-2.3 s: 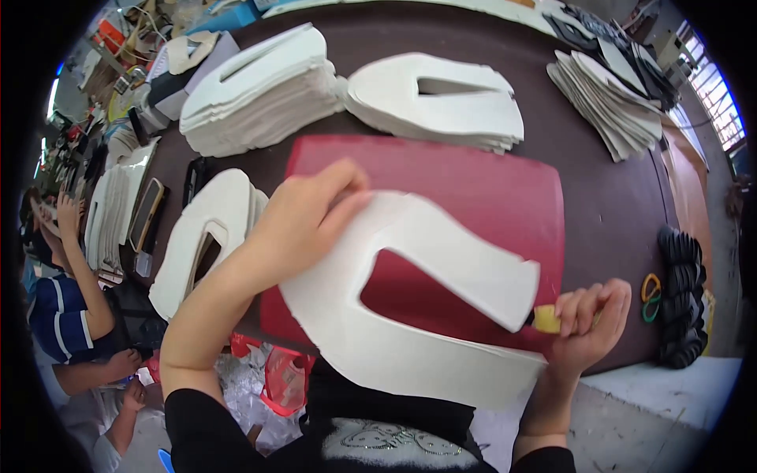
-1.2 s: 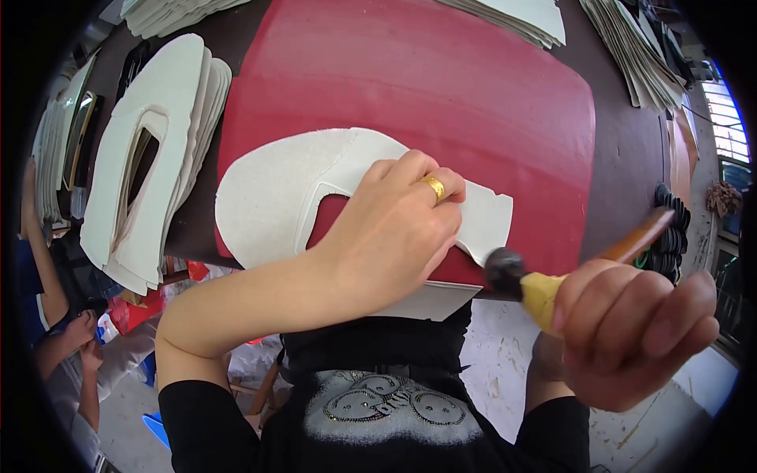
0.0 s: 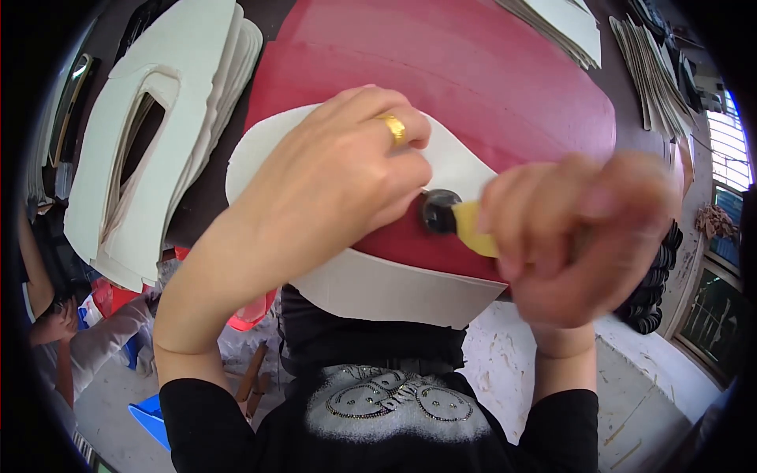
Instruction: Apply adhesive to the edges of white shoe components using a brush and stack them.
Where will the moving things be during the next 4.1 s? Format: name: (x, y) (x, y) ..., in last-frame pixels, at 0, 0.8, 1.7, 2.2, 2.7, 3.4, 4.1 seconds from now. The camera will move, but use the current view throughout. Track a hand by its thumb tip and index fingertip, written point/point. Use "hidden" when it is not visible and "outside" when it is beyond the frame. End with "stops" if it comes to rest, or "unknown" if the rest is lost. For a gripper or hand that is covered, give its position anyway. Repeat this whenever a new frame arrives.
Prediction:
hammer with yellow-taped neck: (475, 225) (424, 168) (433, 244) (418, 214) (426, 240) (390, 199) (316, 211)
white U-shaped shoe upper: (355, 177) (339, 175) (376, 183) (362, 181) (363, 177) (352, 188) (341, 157)
left hand: (394, 174)/(399, 173) (365, 158)/(364, 152) (387, 195)/(387, 194) (365, 185)/(367, 183) (346, 200)/(344, 200) (316, 214)/(315, 214) (317, 205)/(316, 205)
right hand: (671, 185)/(575, 198) (618, 35)/(521, 31) (678, 193)/(617, 211) (616, 106)/(552, 129) (671, 169)/(609, 204) (567, 107)/(477, 144) (545, 98)/(477, 139)

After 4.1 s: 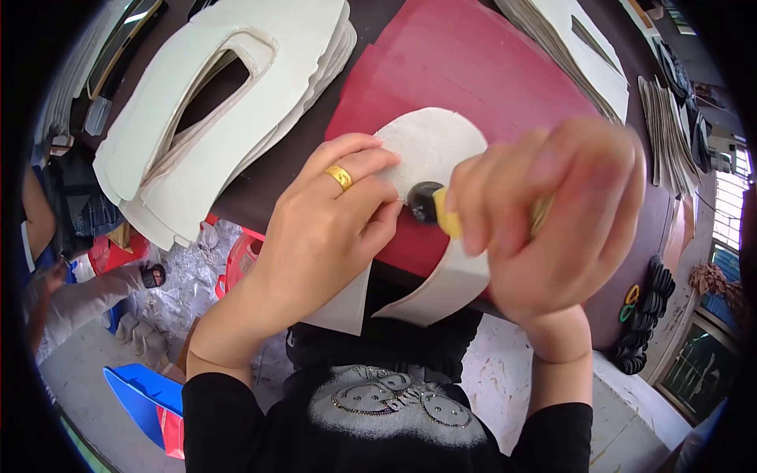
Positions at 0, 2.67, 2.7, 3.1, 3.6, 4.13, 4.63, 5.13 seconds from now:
hammer with yellow-taped neck: (448, 212) (589, 243) (610, 262) (577, 260) (542, 262) (484, 283) (566, 278) (610, 261)
white U-shaped shoe upper: (416, 171) (491, 224) (496, 220) (507, 204) (480, 205) (469, 202) (481, 213) (533, 294)
left hand: (382, 209)/(387, 208) (417, 237)/(427, 236) (427, 236)/(437, 236) (442, 231)/(453, 226) (422, 247)/(435, 242) (382, 245)/(393, 241) (402, 249)/(406, 243) (501, 259)/(495, 248)
right hand: (608, 176)/(576, 192) (662, 233)/(619, 223) (685, 272)/(652, 268) (668, 237)/(643, 241) (656, 253)/(602, 247) (612, 229)/(567, 225) (673, 301)/(641, 293) (659, 270)/(650, 274)

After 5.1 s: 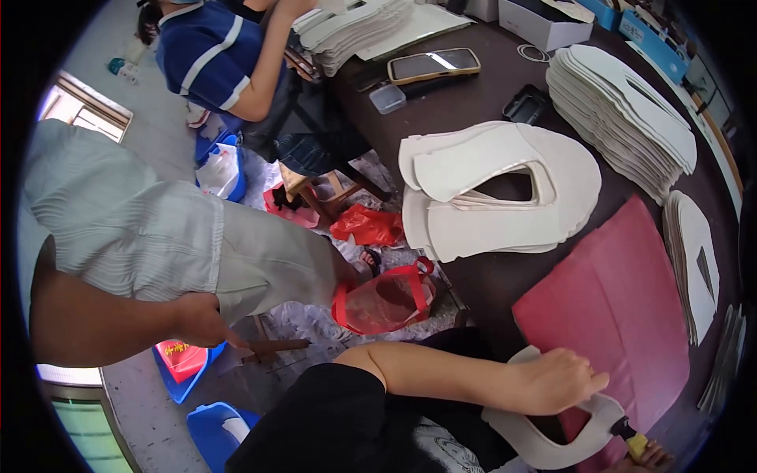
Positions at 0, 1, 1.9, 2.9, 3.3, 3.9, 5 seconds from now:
hammer with yellow-taped neck: (636, 446) hidden (628, 443) (622, 451) (616, 424) (620, 446) (622, 427)
white U-shaped shoe upper: (580, 435) (557, 151) stops
white U-shaped shoe upper: (695, 246) (695, 246) (695, 246) (695, 246) (685, 236) (575, 312) (578, 326)
left hand: (581, 394)/(582, 384) (382, 172)/(351, 135) (522, 199)/(526, 160) (684, 247)/(680, 225) (688, 212)/(683, 198) (606, 272)/(611, 253) (587, 410)/(586, 408)

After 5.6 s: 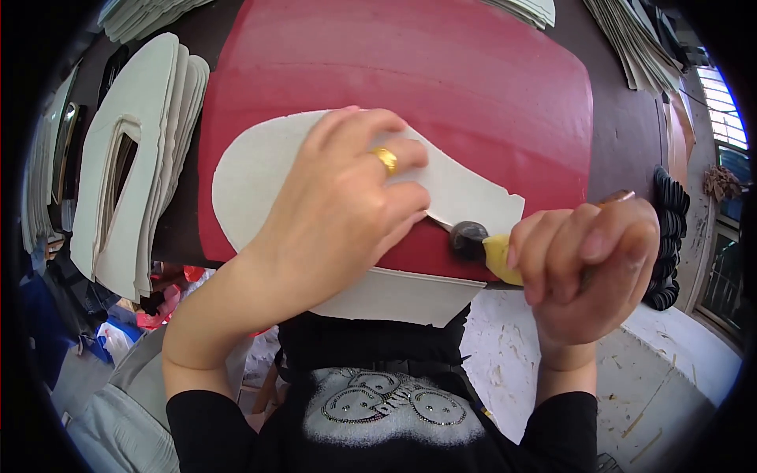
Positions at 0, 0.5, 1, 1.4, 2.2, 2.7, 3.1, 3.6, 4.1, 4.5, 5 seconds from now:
hammer with yellow-taped neck: (499, 254) (442, 226) (415, 209) (380, 166) (341, 219) (335, 234) (286, 181) (245, 201) (296, 198) (446, 262) (430, 233)
white U-shaped shoe upper: (307, 189) (304, 193) (297, 187) (287, 183) (317, 182) (317, 169) (302, 179) (279, 178) (295, 178) (421, 191) (419, 183)
left hand: (419, 211)/(414, 211) (381, 185)/(379, 184) (349, 167)/(350, 164) (321, 160)/(322, 159) (335, 174)/(329, 180) (318, 188)/(310, 190) (292, 211)/(291, 211) (276, 208)/(274, 206) (291, 191)/(286, 189) (383, 201)/(386, 198) (373, 207)/(370, 206)
right hand: (680, 263)/(621, 284) (645, 183)/(566, 211) (593, 89)/(515, 127) (541, 35)/(455, 62) (571, 109)/(460, 159) (518, 44)/(417, 101) outside/(328, 45) outside/(292, 128) (471, 60)/(375, 106) (625, 233)/(570, 259) (624, 159)/(548, 174)

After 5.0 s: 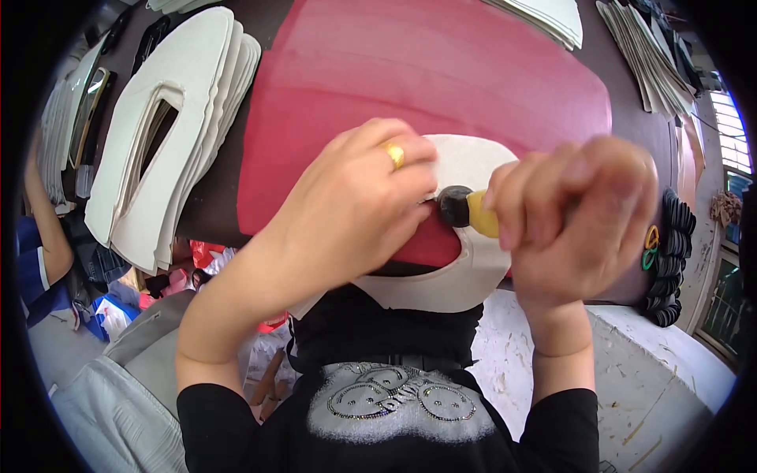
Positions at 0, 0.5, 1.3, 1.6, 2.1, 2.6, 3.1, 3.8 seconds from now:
hammer with yellow-taped neck: (481, 213) (459, 209) (395, 231) (600, 213) (514, 171) (419, 184) (332, 232) (605, 249)
white U-shaped shoe upper: (464, 175) (447, 169) (397, 175) (467, 167) (469, 160) (365, 169) (297, 189) (413, 340)
left hand: (413, 197)/(411, 196) (396, 203)/(398, 197) (342, 237)/(343, 235) (398, 202)/(403, 196) (382, 210)/(387, 205) (342, 224)/(342, 217) (305, 241)/(303, 239) (413, 199)/(408, 168)
right hand: (636, 160)/(580, 168) (645, 155)/(559, 157) (602, 89)/(523, 82) (724, 220)/(700, 195) (629, 125)/(577, 122) (546, 114)/(512, 145) (447, 219)/(450, 234) (695, 244)/(678, 254)

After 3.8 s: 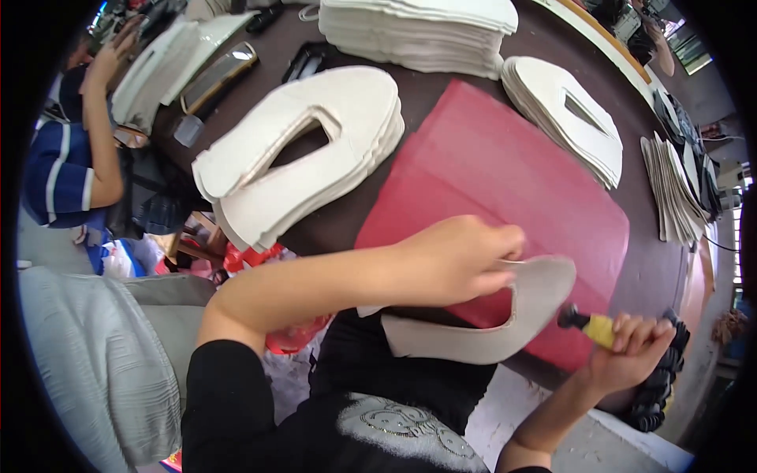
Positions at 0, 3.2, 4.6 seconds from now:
hammer with yellow-taped neck: (601, 330) (586, 314) (521, 233)
white U-shaped shoe upper: (530, 305) (323, 96) (323, 96)
white U-shaped shoe upper: (561, 104) (455, 232) (445, 237)
left hand: (486, 268)/(488, 247) (510, 274)/(506, 274) (467, 225)/(474, 223)
right hand: (669, 326)/(655, 333) (646, 291)/(610, 304) (619, 189)/(584, 191)

